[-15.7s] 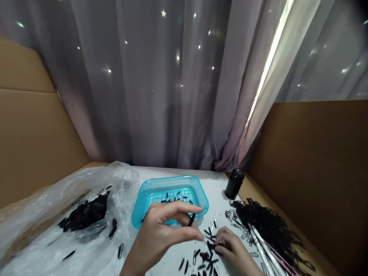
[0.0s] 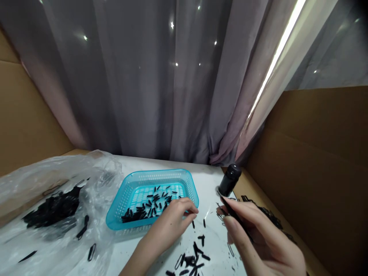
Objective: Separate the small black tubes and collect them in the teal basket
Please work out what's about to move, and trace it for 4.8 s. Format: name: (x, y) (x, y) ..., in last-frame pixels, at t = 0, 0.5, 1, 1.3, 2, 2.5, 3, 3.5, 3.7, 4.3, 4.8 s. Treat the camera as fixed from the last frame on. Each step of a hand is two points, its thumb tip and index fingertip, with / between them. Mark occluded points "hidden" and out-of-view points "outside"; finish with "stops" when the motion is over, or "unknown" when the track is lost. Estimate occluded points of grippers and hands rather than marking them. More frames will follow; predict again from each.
black tweezers: (237, 219) (239, 221) (240, 220) (236, 218) (230, 218) (223, 217) (225, 216) (231, 214) (234, 205) (208, 208) (213, 205)
small black tube cluster: hidden hidden (207, 219) (204, 210) (188, 195) (183, 186) (183, 189) (181, 193) (183, 199) (189, 201) (195, 203)
small black tube: hidden hidden hidden hidden hidden hidden hidden hidden hidden (176, 213) (166, 222)
right hand: (226, 216)/(224, 201) (231, 219)/(227, 206) (232, 221)/(233, 208) (227, 216)/(225, 203) (218, 218)/(212, 204) (210, 216)/(203, 202) (214, 217)/(207, 203) (219, 210)/(214, 199) (222, 202)/(218, 192) (189, 205)/(190, 209) (197, 202)/(196, 207)

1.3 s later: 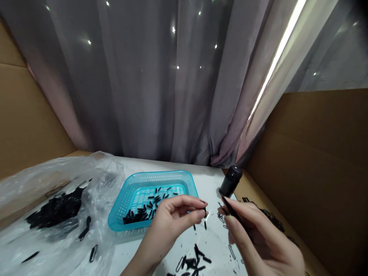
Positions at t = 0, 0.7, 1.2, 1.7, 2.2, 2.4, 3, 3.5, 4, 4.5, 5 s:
black tweezers: (237, 219) (231, 219) (224, 218) (226, 217) (231, 215) (234, 206) (209, 209) (214, 206) (214, 208) (216, 218) (215, 219)
small black tube cluster: (205, 211) (189, 196) (184, 187) (184, 190) (183, 194) (185, 200) (191, 203) (196, 205) (194, 211) (187, 205) (186, 205)
small black tube: hidden hidden hidden hidden hidden hidden (177, 214) (168, 223) (165, 227) (161, 223) (162, 221)
left hand: (206, 213)/(204, 208) (191, 201)/(187, 194) (184, 192)/(184, 178) (184, 188)/(189, 186) (186, 187)/(188, 191) (188, 192)/(190, 200) (190, 203)/(194, 211) (195, 213)/(195, 190) (194, 214)/(197, 203) (185, 206)/(187, 200) (185, 208)/(188, 203)
right hand: (228, 217)/(226, 204) (219, 219)/(213, 205) (211, 217)/(204, 203) (215, 218)/(208, 204) (219, 211)/(215, 200) (222, 203)/(219, 193) (191, 206)/(191, 210) (198, 203)/(197, 208) (197, 206)/(197, 216) (203, 218)/(197, 205) (201, 220)/(193, 205)

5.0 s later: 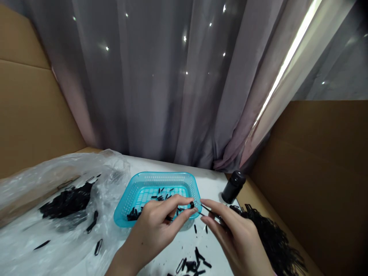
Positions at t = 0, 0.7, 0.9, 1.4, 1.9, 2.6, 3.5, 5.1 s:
left hand: (191, 208)/(193, 203) (187, 206)/(190, 203) (187, 208)/(191, 205) (188, 207)/(191, 208) (188, 210)/(191, 215) (189, 209)/(190, 211) (188, 207)/(183, 220) (189, 211)/(192, 214)
right hand: (206, 221)/(199, 205) (207, 217)/(197, 208) (207, 216)/(197, 209) (206, 216)/(198, 211) (207, 217)/(197, 215) (209, 214)/(199, 211) (209, 215)/(203, 208) (211, 216)/(199, 209)

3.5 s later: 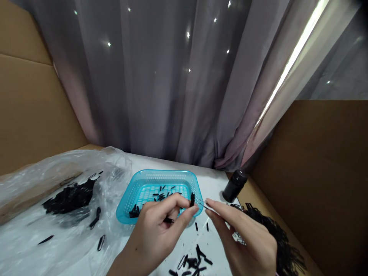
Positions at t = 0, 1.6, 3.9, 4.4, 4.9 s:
black tweezers: (224, 219) (220, 218) hidden hidden outside
small black tube cluster: (192, 199) (195, 201) outside outside outside
small black tube: (168, 221) (173, 221) outside outside outside
left hand: (192, 205)/(186, 218) (193, 209)/(195, 212) outside unknown

